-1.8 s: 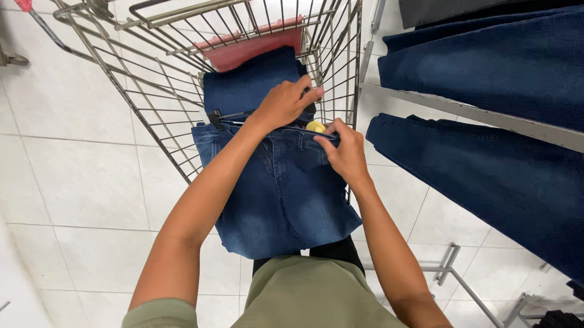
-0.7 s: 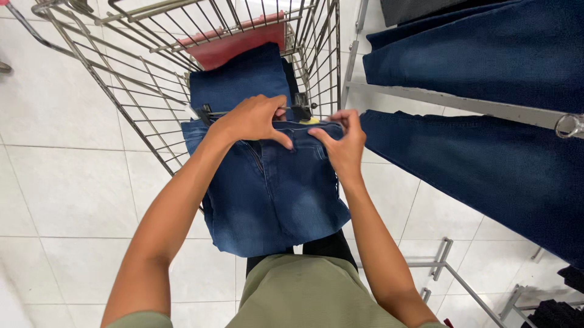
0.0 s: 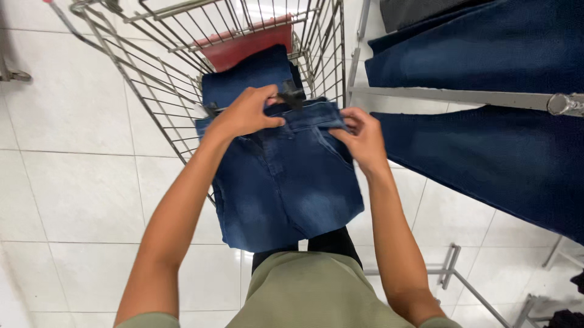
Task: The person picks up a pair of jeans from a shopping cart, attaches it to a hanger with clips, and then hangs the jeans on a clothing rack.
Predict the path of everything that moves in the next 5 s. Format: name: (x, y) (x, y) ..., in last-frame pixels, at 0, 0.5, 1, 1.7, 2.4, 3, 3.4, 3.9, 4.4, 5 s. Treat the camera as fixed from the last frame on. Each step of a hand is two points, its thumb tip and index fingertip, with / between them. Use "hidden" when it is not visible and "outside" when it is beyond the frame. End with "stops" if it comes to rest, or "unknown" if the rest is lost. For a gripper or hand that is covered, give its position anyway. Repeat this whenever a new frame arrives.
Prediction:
dark blue faded jeans: (283, 178) (293, 171) (297, 169) (298, 164) stops
black and metal clip hanger: (251, 104) (277, 92) (289, 91) (288, 93) (289, 96) (289, 97) (289, 99) (286, 100) (285, 100) (287, 93)
left hand: (280, 123)/(269, 105) (324, 79)/(312, 74) (340, 70)/(330, 74) (336, 62)/(321, 84) (337, 69)/(323, 86) (336, 67)/(322, 83) (335, 73)/(321, 87) (334, 73)/(319, 91) (337, 77)/(320, 95) (324, 64)/(330, 77)
right hand: (327, 131)/(334, 112) (356, 120)/(353, 108) (345, 104)/(351, 103) (350, 113)/(351, 113) (354, 111)/(353, 113) (348, 113)/(349, 114) (347, 114)/(348, 115) (348, 112)/(348, 115) (343, 118)/(343, 120) (350, 108)/(352, 108)

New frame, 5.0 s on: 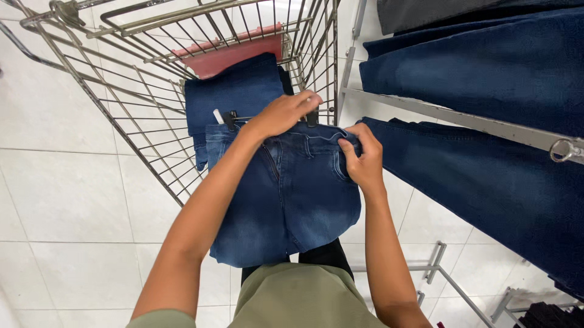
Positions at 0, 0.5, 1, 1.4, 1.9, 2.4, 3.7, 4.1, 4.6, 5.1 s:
black and metal clip hanger: (274, 117) (267, 116) (265, 126) stops
left hand: (315, 90)/(321, 99) (301, 136)/(293, 128) (306, 145)/(280, 140) (302, 145)/(280, 138) (298, 147)/(293, 110) (297, 151)/(297, 108) (298, 120)/(290, 125) (301, 134)/(293, 124) (304, 146)/(281, 135) (296, 144)/(291, 132)
right hand: (342, 136)/(344, 135) (339, 136)/(341, 131) (333, 143)/(335, 119) (282, 125)/(295, 119) (298, 115)/(299, 111) (293, 109)/(292, 102) (308, 128)/(313, 131) (313, 128)/(319, 127) (288, 123)/(294, 120) (292, 115)/(294, 116)

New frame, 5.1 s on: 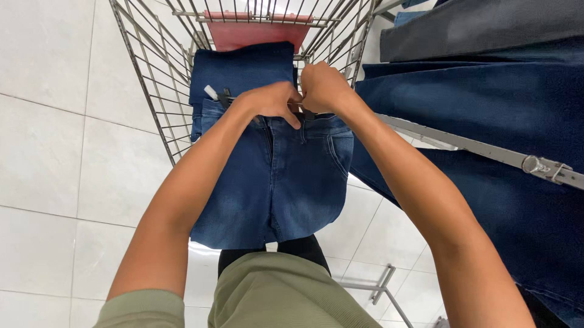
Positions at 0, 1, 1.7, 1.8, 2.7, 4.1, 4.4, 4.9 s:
dark blue faded jeans: (274, 177) (275, 176) (277, 180) (278, 180) (278, 183) (283, 192) stops
black and metal clip hanger: (276, 102) (277, 101) (281, 108) (282, 109) (281, 113) (278, 115) (280, 117) (283, 118)
left hand: (304, 127)/(300, 117) (314, 137)/(303, 112) (318, 133)/(320, 117) (322, 131)/(326, 102) (321, 135)/(324, 107) (291, 134)/(296, 124) (322, 102)/(300, 118) (295, 79)/(293, 114)
right hand: (308, 99)/(309, 100) (327, 97)/(325, 96) (328, 108)/(328, 104) (328, 110)/(328, 105) (326, 111)/(325, 105) (300, 159)/(314, 148) (293, 151)/(308, 137) (302, 155)/(311, 145)

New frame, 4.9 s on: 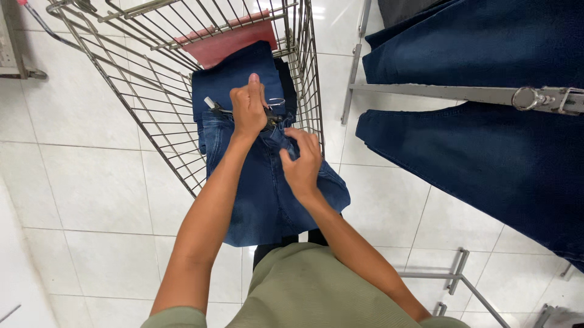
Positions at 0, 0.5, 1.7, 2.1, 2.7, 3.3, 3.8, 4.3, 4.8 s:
dark blue faded jeans: (272, 185) (274, 181) (270, 162) (270, 162) (269, 164) (268, 167) (267, 168) stops
black and metal clip hanger: (251, 115) (255, 111) (267, 98) (266, 100) (262, 101) (257, 101) (256, 98) (259, 103) (259, 106)
left hand: (250, 75)/(263, 109) (248, 68)/(260, 100) (294, 118)/(294, 104) (294, 118)/(294, 107) (290, 114)/(294, 99) (290, 122)/(279, 94) (288, 118)/(286, 94) (290, 117)/(289, 88) (287, 121)/(285, 86)
right hand: (283, 146)/(285, 134) (305, 150)/(303, 128) (333, 115)/(332, 116) (314, 115)/(316, 105) (304, 112)/(313, 99) (287, 104)/(290, 88) (286, 90)/(292, 84) (295, 97)/(297, 90) (290, 99)/(295, 94)

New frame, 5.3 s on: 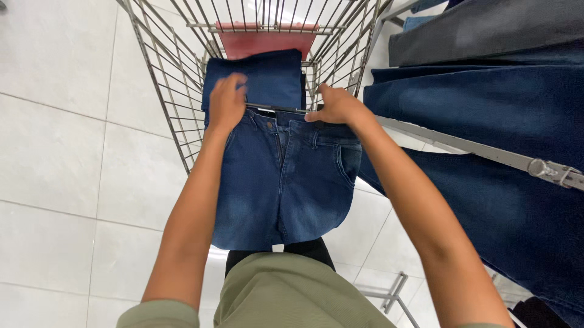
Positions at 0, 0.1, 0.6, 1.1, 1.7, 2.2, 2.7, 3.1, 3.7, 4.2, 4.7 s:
dark blue faded jeans: (283, 182) (279, 189) (278, 193) (273, 217) (275, 204) (279, 227) (281, 276) outside outside outside outside
black and metal clip hanger: (283, 109) (286, 115) (288, 119) (285, 165) (283, 169) (292, 171) (313, 251) outside outside outside outside
left hand: (252, 92)/(250, 83) (228, 113)/(229, 92) (233, 123)/(222, 83) (247, 168)/(242, 162) (246, 165)/(248, 156) (235, 182)/(231, 119) (236, 247)/(242, 201) outside outside outside outside
right hand: (303, 117)/(320, 97) (292, 121)/(309, 99) (301, 129)/(309, 121) (306, 170)/(303, 156) (271, 167)/(279, 155) (306, 173)/(299, 151) (336, 266)/(335, 257) outside outside outside outside

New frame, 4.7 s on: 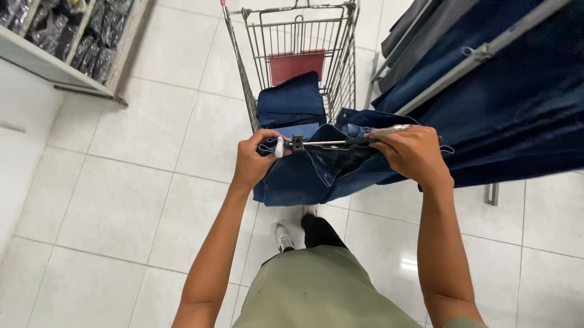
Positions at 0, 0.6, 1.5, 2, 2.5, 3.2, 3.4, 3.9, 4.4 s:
dark blue faded jeans: (333, 166) (316, 122) (314, 120) (312, 113) (313, 116) (312, 113) (314, 131) (316, 150) (310, 176)
black and metal clip hanger: (358, 142) (331, 93) (320, 95) (318, 87) (318, 90) (310, 83) (307, 98) (310, 122) (316, 164)
left hand: (291, 148)/(282, 136) (289, 109)/(286, 98) (281, 121)/(281, 115) (286, 118)/(273, 108) (282, 121)/(283, 116) (275, 110)/(271, 100) (287, 114)/(276, 103) (283, 134)/(283, 124) (285, 166)/(297, 141)
right hand: (371, 140)/(372, 140) (340, 105)/(338, 91) (294, 117)/(290, 108) (290, 108)/(292, 103) (290, 108)/(291, 104) (313, 92)/(307, 71) (329, 91)/(329, 70) (345, 126)/(342, 109) (365, 186)/(361, 175)

